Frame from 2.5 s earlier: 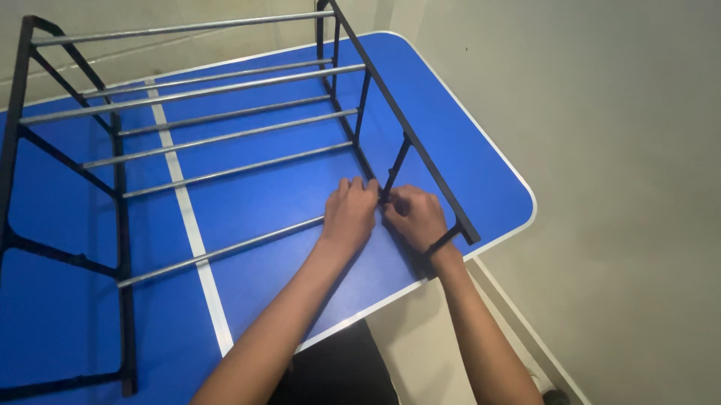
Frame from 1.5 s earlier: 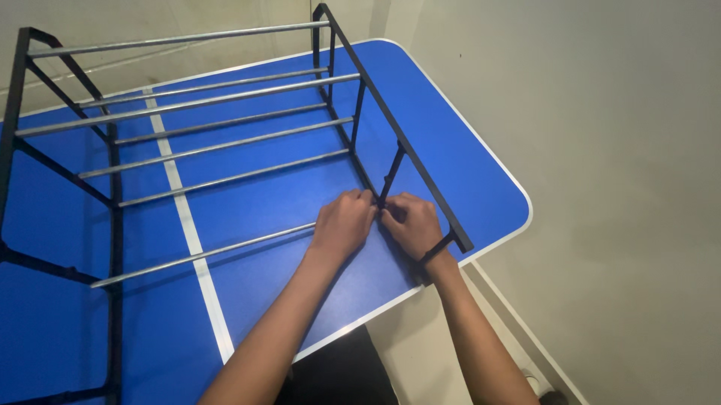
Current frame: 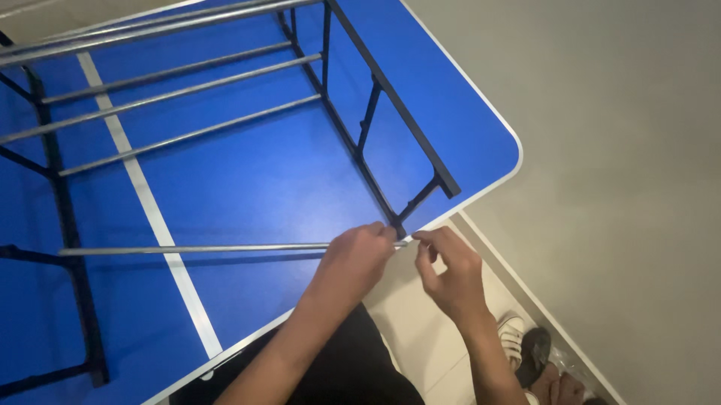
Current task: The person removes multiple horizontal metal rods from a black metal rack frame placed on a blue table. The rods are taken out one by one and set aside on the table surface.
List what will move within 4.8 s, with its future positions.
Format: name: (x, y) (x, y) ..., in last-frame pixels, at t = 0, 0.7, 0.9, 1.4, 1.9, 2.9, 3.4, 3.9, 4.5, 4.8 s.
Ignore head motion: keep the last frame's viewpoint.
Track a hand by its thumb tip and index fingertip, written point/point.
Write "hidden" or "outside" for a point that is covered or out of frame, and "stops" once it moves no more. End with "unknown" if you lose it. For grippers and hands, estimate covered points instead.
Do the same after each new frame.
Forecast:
silver metal rod: (234, 249) (293, 283) (283, 297) (241, 351) outside outside outside outside outside outside
left hand: (382, 245)/(385, 243) (382, 272)/(375, 274) (366, 286)/(357, 281) (289, 341)/(271, 337) outside outside outside outside outside outside
right hand: (421, 245)/(417, 233) (417, 271)/(416, 259) (406, 272)/(405, 261) (338, 309)/(330, 297) (210, 392)/(196, 384) outside outside outside outside outside

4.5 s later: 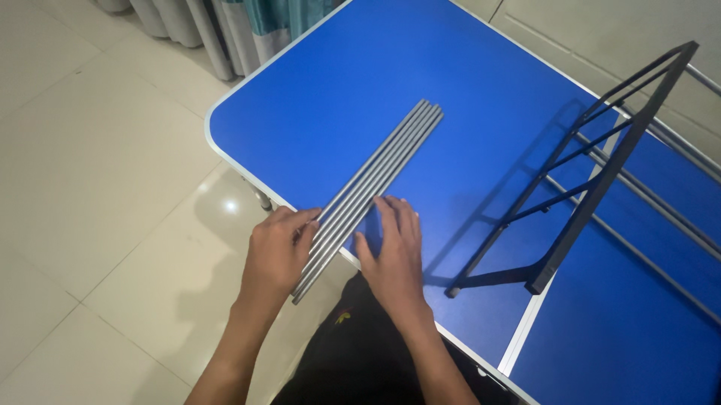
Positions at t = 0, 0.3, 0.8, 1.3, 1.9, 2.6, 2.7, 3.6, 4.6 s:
black metal rack frame with rods: (642, 197) (642, 197) (642, 197) (642, 197) (642, 197) (642, 197) (689, 258) (696, 263) (699, 258)
left hand: (311, 224)/(318, 208) (316, 228)/(325, 210) (317, 229)/(321, 210) (314, 226)/(318, 210) (363, 234)/(361, 209) (552, 219)/(631, 189) (567, 214)/(657, 202) (670, 291)/(711, 283) outside
right hand: (360, 236)/(379, 198) (358, 238)/(379, 197) (361, 239)/(381, 197) (363, 244)/(384, 199) (423, 303)/(432, 282) (528, 280)/(602, 259) (534, 278)/(597, 254) (651, 373)/(705, 358) outside

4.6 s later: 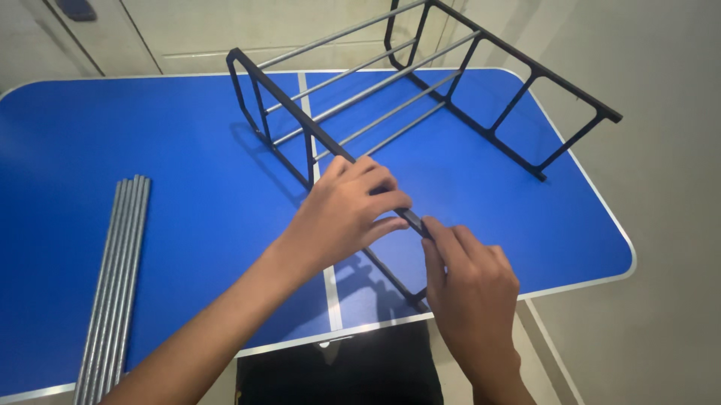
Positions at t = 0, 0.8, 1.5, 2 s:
black metal rack frame with rods: (400, 141) (408, 126) (410, 129) (410, 136)
left hand: (401, 228)/(401, 208) (393, 186)/(408, 171) (383, 196)/(390, 166) (398, 205)/(402, 179)
right hand: (428, 241)/(429, 219) (484, 235)/(479, 214) (464, 218)/(477, 212) (463, 217)/(470, 203)

